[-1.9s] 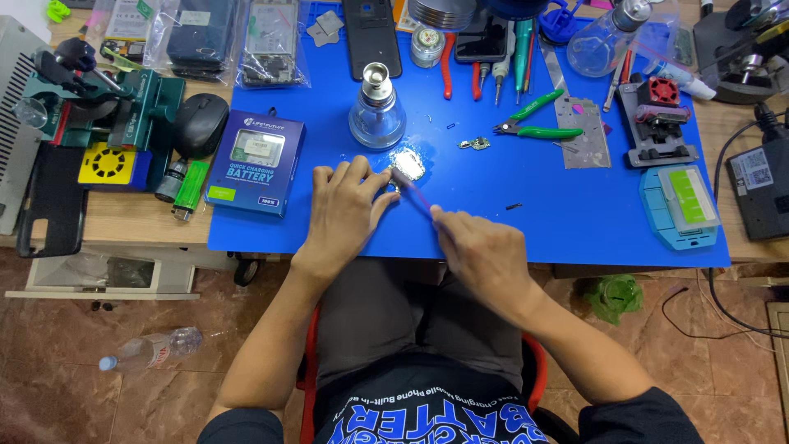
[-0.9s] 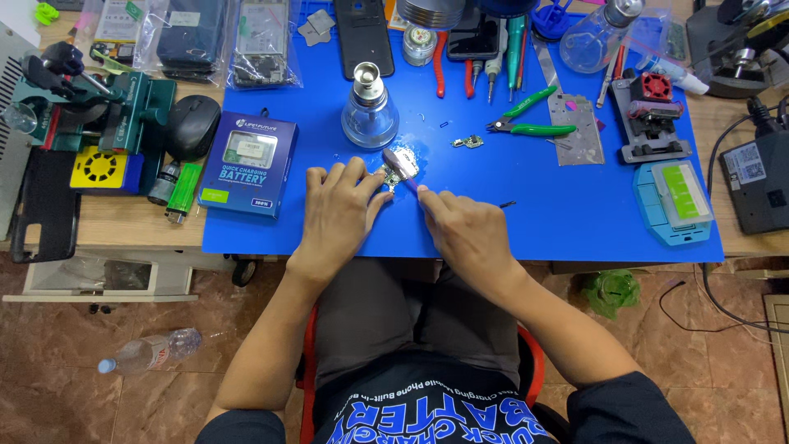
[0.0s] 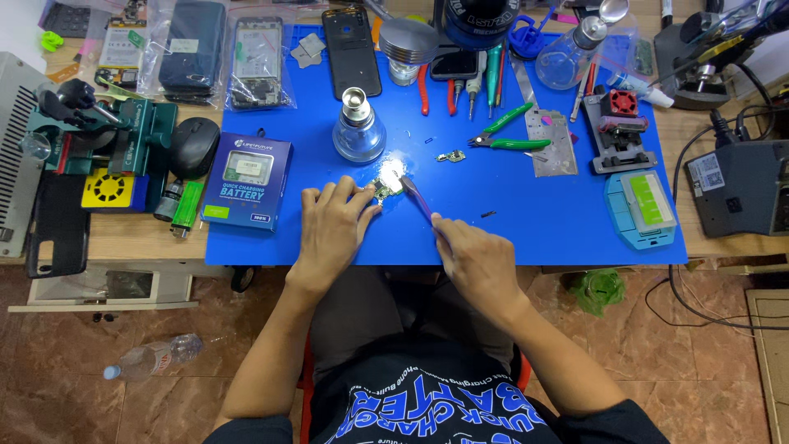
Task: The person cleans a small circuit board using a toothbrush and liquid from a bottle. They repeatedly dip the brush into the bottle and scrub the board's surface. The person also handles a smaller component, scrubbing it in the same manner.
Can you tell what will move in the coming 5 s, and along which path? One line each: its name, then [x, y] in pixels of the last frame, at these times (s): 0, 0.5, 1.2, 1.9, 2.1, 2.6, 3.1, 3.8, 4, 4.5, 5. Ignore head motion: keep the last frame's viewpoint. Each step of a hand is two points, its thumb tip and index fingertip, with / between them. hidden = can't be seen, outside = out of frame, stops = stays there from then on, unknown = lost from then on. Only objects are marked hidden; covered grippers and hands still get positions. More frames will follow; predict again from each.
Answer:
purple toothbrush: [425, 211] [415, 190] [406, 201] [402, 202] [404, 197] [395, 206] [392, 211] [401, 218] [400, 221] [403, 217] [431, 186]
left hand: [381, 207]/[372, 193] [382, 206]/[372, 191] [380, 206]/[344, 152] [380, 208]/[349, 156] [381, 210]/[358, 176] [379, 207]/[358, 182] [380, 207]/[359, 181] [376, 210]/[363, 174] [369, 209]/[364, 171] [354, 208]/[363, 173] [390, 190]/[371, 171]
right hand: [438, 235]/[435, 232] [426, 209]/[427, 208] [419, 218]/[417, 216] [415, 218]/[413, 217] [417, 213]/[414, 209] [412, 221]/[408, 220] [411, 225]/[404, 223] [424, 235]/[417, 231] [421, 238]/[415, 234] [425, 231]/[425, 234] [440, 201]/[440, 198]

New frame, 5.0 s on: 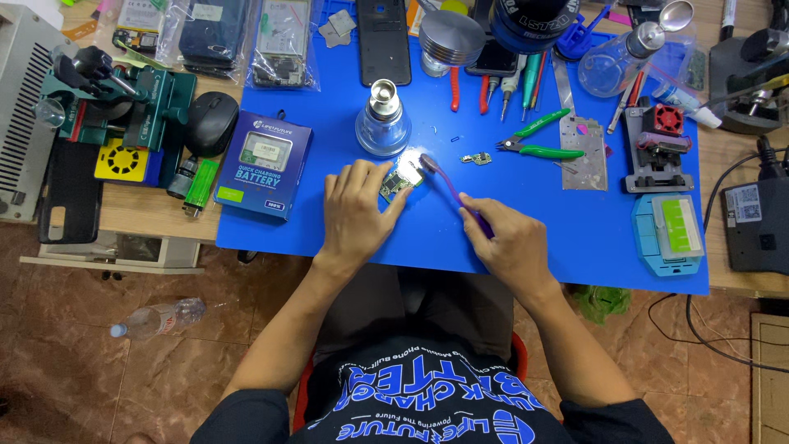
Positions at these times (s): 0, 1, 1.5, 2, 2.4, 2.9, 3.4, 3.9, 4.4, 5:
purple toothbrush: [454, 192] [500, 183] [485, 154] [492, 162] [490, 161] [477, 167] [476, 141] [461, 145] [412, 161] [424, 103]
larger green circuit board: [402, 178] [413, 174] [425, 174] [432, 164] [421, 162] [415, 162] [411, 168] [416, 144] stops
small narrow circuit board: [476, 159] [476, 159] [477, 161] [490, 171] [486, 172] [466, 176] [461, 155] [442, 162] [407, 180] [400, 181]
left hand: [410, 190]/[392, 168] [413, 188]/[399, 169] [421, 190]/[418, 158] [419, 162]/[418, 157] [405, 157]/[415, 155] [396, 158]/[409, 153] [408, 173]/[408, 151] [416, 147]/[409, 135] [401, 193]/[399, 187] [392, 194]/[385, 189]
right hand: [461, 209]/[462, 206] [515, 198]/[515, 186] [490, 168]/[491, 157] [494, 172]/[503, 169] [494, 171]/[502, 171] [480, 176]/[483, 174] [477, 155]/[481, 151] [457, 162]/[460, 157] [420, 182]/[421, 177] [446, 122]/[432, 109]

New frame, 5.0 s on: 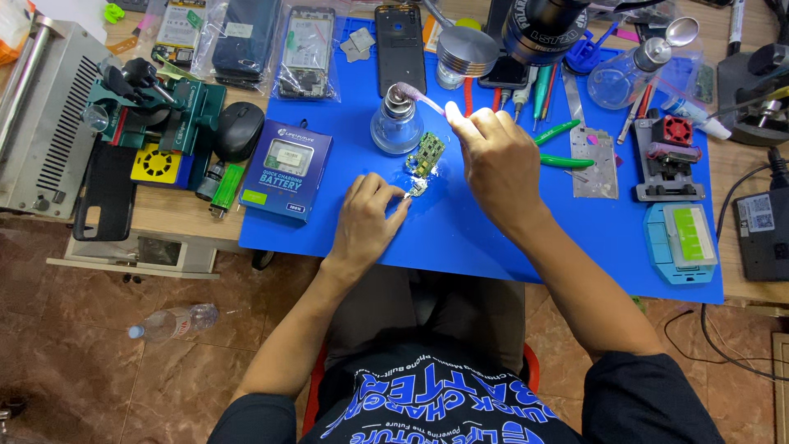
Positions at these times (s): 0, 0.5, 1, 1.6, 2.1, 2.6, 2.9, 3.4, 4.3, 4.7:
purple toothbrush: [441, 112] [459, 174] [453, 196] [452, 204] [459, 196] [444, 206] [449, 204] [460, 196] [460, 199] [454, 200]
left hand: [408, 200]/[402, 195] [417, 210]/[413, 204] [418, 217]/[415, 201] stops
right hand: [462, 130]/[448, 118] [479, 188]/[468, 177] [477, 210]/[462, 200] [476, 217]/[461, 205] [481, 210]/[468, 199] [468, 219]/[454, 207] [472, 216]/[459, 205] [482, 212]/[468, 199] [480, 217]/[466, 204] [475, 212]/[464, 202]

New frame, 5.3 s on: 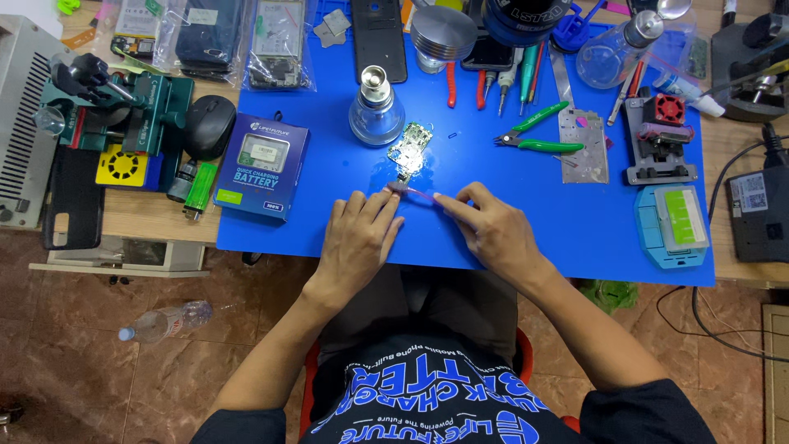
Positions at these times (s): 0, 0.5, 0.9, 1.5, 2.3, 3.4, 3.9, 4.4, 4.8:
purple toothbrush: [429, 197] [463, 173] [477, 168] [424, 200] [442, 189] [446, 182] [444, 121] [424, 99] [439, 126]
left hand: [404, 217]/[397, 196] [390, 204]/[397, 197] [386, 192]/[397, 183] [394, 193]/[385, 195] [398, 191]/[384, 198] [395, 186]/[384, 195] [398, 191]/[386, 190] [396, 192]/[386, 191] [388, 188]/[381, 181]
right hand: [454, 211]/[439, 201] [483, 187]/[470, 174] [493, 184]/[483, 167] [444, 213]/[434, 204] [462, 204]/[453, 195] [460, 194]/[454, 188] [460, 138]/[454, 124] [445, 111]/[431, 101] [451, 139]/[443, 127]

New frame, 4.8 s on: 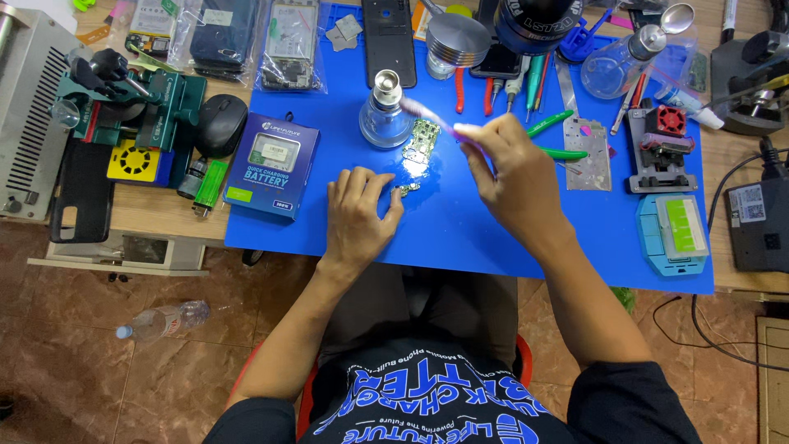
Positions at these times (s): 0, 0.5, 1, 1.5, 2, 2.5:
purple toothbrush: [451, 130] [439, 204] [445, 193] stops
right hand: [463, 143]/[455, 131] [451, 216]/[447, 210] [458, 204]/[456, 200] [463, 199]/[462, 198] [464, 201]/[465, 198] [462, 207]/[461, 202]

